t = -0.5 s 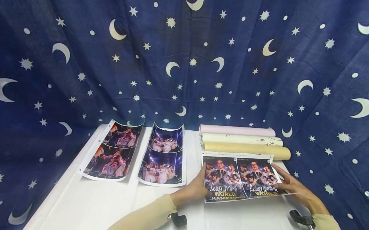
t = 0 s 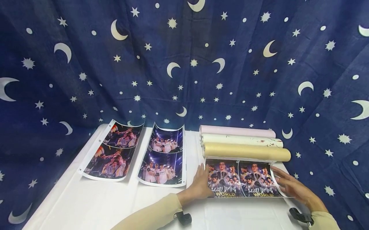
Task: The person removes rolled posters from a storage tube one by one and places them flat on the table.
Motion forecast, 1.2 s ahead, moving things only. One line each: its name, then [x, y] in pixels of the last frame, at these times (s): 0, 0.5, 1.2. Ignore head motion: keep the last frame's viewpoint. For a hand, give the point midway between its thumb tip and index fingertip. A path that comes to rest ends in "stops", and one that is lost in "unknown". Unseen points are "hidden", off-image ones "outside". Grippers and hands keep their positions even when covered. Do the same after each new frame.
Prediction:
left hand: [212, 181] [214, 177] [200, 165]
right hand: [276, 174] [275, 172] [250, 159]

